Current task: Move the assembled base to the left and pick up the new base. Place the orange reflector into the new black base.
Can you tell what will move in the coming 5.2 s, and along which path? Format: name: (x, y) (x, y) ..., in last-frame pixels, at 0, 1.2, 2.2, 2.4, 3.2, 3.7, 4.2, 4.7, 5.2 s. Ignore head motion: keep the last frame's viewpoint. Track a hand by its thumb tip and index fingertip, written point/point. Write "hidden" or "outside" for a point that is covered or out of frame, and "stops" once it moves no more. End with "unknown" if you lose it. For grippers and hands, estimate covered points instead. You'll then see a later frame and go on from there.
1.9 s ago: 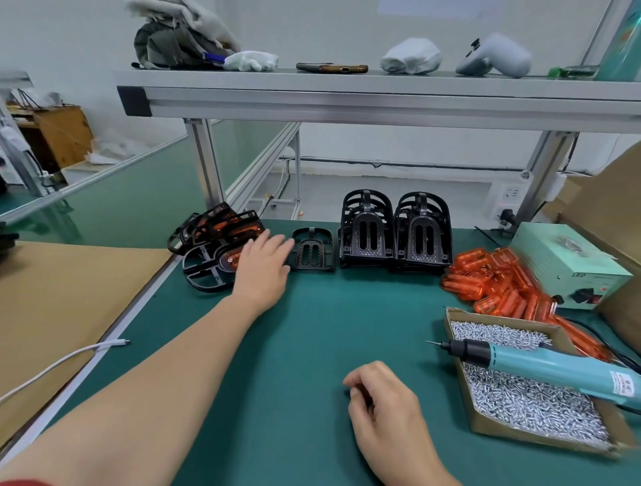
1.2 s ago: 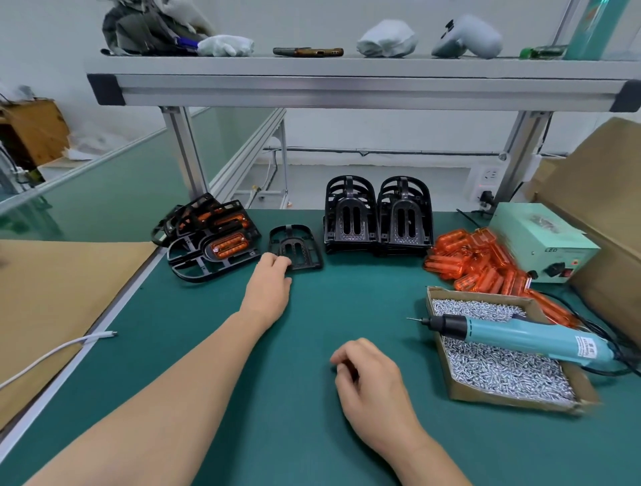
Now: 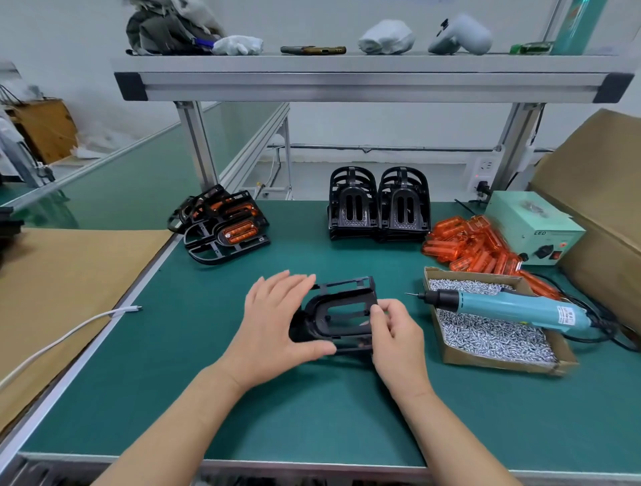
black plastic pedal base: (325, 317) (337, 342) stops
orange reflector: hidden (440, 246) (370, 278) (356, 290) (350, 319) (362, 332) (363, 336) (360, 342) (362, 345)
left hand: (334, 344)/(313, 276) (338, 357)/(326, 306) (328, 311)/(319, 278) (335, 300)/(325, 262) (333, 326)/(338, 285) (353, 334)/(352, 308) (354, 340)/(353, 312) (340, 328)/(345, 332) (355, 324)/(360, 327)
right hand: (376, 307)/(368, 314) (436, 257)/(438, 237) (385, 270)/(382, 277) (370, 282)/(368, 289) (363, 307)/(360, 314) (394, 291)/(385, 290) (368, 339)/(363, 325) (373, 340)/(366, 339) (370, 340)/(366, 342)

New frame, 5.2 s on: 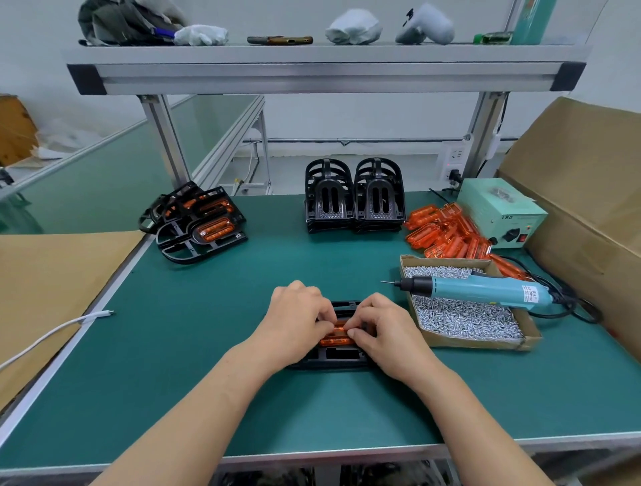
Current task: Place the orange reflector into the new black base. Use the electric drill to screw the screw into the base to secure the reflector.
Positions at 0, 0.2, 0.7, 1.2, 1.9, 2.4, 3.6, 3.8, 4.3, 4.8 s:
orange reflector: (338, 334) (342, 336) (350, 332) (354, 331) (371, 330) (347, 329) stops
teal electric screwdriver: (477, 290) (477, 290) (477, 290) (480, 290) (492, 269) (523, 264) (493, 266) (475, 263) (472, 261) (469, 266)
small silver screw: hidden hidden hidden hidden hidden hidden hidden (391, 315) (378, 307) (373, 308)
left hand: (334, 314)/(339, 318) (343, 319)/(346, 323) (343, 323)/(344, 326) (344, 321)/(346, 327) (360, 313)/(362, 312) (433, 309)/(431, 298) (397, 310)/(399, 307) (389, 313)/(388, 307) (375, 319)/(373, 310) (374, 315)/(371, 310)
right hand: (350, 329)/(345, 332) (351, 329)/(345, 330) (395, 291)/(403, 282) (457, 289)/(462, 284) (473, 256)/(472, 267) (507, 234)/(505, 244) (479, 236)/(475, 242) (475, 231)/(464, 238) (457, 231)/(460, 239) (453, 234)/(455, 242)

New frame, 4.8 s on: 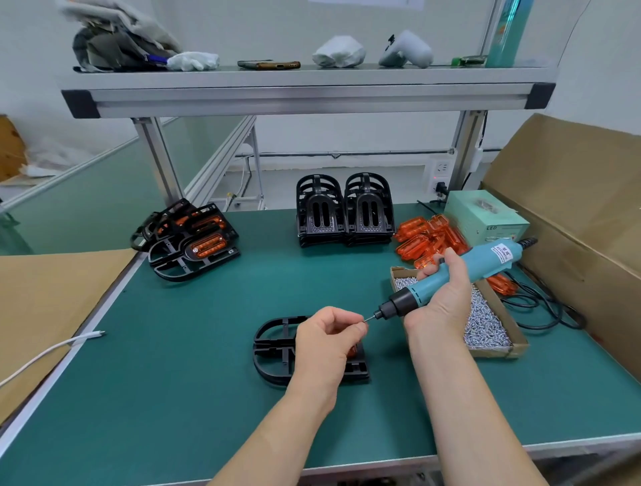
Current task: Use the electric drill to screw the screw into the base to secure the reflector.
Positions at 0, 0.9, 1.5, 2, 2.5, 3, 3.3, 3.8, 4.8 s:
teal electric screwdriver: (453, 279) (448, 285) (453, 280) (446, 278) (442, 276) (434, 256) (414, 251) (381, 247) (368, 246)
small silver screw: (365, 321) (364, 319) (364, 319) (359, 320) (352, 323) (357, 336) hidden hidden hidden
left hand: (365, 327)/(363, 323) (353, 317)/(368, 306) (356, 317)/(364, 305) (348, 319)/(361, 311) (347, 329)/(354, 304) (352, 370)/(337, 316) (351, 369)/(341, 338) stops
right hand: (439, 246)/(442, 253) (445, 249)/(444, 260) (435, 250)/(443, 261) (428, 247)/(438, 251) (421, 247)/(431, 252) (405, 241)/(414, 252) (380, 242)/(391, 250) (349, 241)/(359, 252) (336, 250)/(346, 257)

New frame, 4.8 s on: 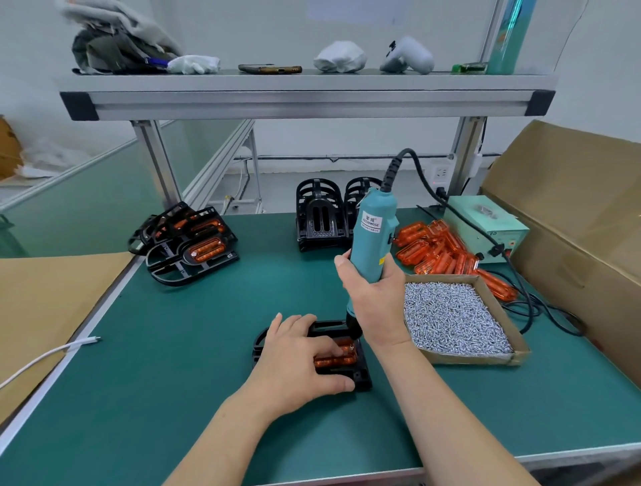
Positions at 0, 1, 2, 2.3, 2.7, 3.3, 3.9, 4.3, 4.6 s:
teal electric screwdriver: (370, 253) (416, 241) (458, 298) (460, 299) (459, 300) (459, 299) (446, 270) (423, 262) (412, 260)
left hand: (354, 382)/(343, 346) (357, 381)/(347, 345) (383, 300)/(395, 288) (411, 300)/(415, 297) (415, 299)/(417, 305) (409, 293)/(419, 300) (341, 304)/(340, 310) (315, 330)/(317, 324) (318, 333)/(316, 325)
right hand: (337, 256)/(348, 263) (379, 227)/(388, 235) (459, 270)/(453, 278) (460, 271)/(453, 279) (457, 270)/(451, 279) (459, 270)/(455, 277) (430, 242)/(434, 249) (407, 233)/(415, 240) (395, 232)/(404, 238)

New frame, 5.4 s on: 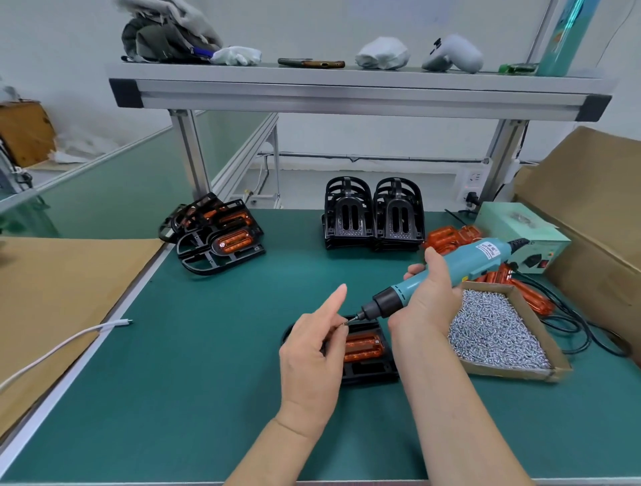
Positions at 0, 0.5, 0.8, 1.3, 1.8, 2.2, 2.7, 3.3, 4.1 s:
teal electric screwdriver: (438, 277) (430, 257) (407, 244) (356, 240) (340, 243) (324, 250) (322, 252) (427, 235) (524, 310)
small silver screw: (346, 323) (339, 329) (345, 338) hidden hidden hidden hidden hidden hidden
left hand: (339, 326)/(341, 283) (327, 334)/(317, 283) (352, 367)/(316, 302) (355, 371)/(308, 308) (355, 370)/(308, 307) (359, 381)/(309, 307) (358, 378)/(314, 312) (359, 377)/(310, 309) (348, 380)/(313, 304)
right hand: (425, 248)/(437, 255) (410, 235)/(422, 243) (377, 231)/(389, 236) (327, 241)/(340, 245) (312, 245)/(324, 248) (296, 256)/(309, 256) (295, 265)/(313, 269) (398, 214)/(408, 221) (512, 288)/(524, 309)

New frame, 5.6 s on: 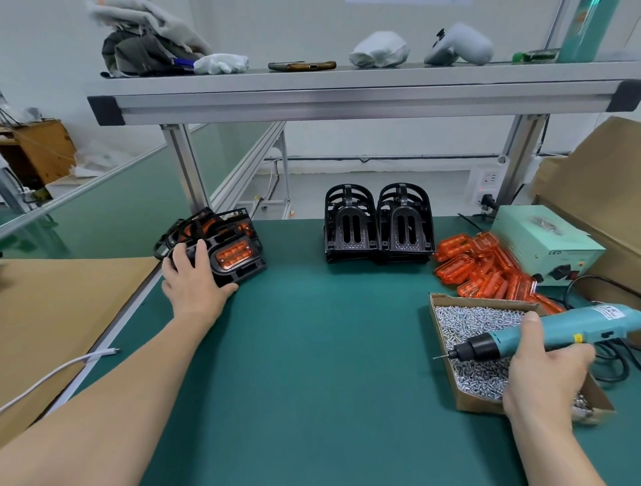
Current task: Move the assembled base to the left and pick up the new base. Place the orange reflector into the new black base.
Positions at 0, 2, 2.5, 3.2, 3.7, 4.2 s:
black plastic pedal base: (220, 263) (232, 282) stops
orange reflector: (233, 255) (245, 270) stops
teal electric screwdriver: (546, 333) (551, 349) stops
black plastic pedal base: (351, 218) (314, 248) (310, 363) (329, 378) (327, 392) (331, 396)
left hand: (237, 284)/(200, 244) (314, 272)/(314, 266) unknown
right hand: (540, 311)/(556, 330) (498, 325)/(514, 299) (345, 320)/(346, 303) (383, 353)/(379, 330) (381, 370)/(379, 334) (519, 278)/(519, 270)

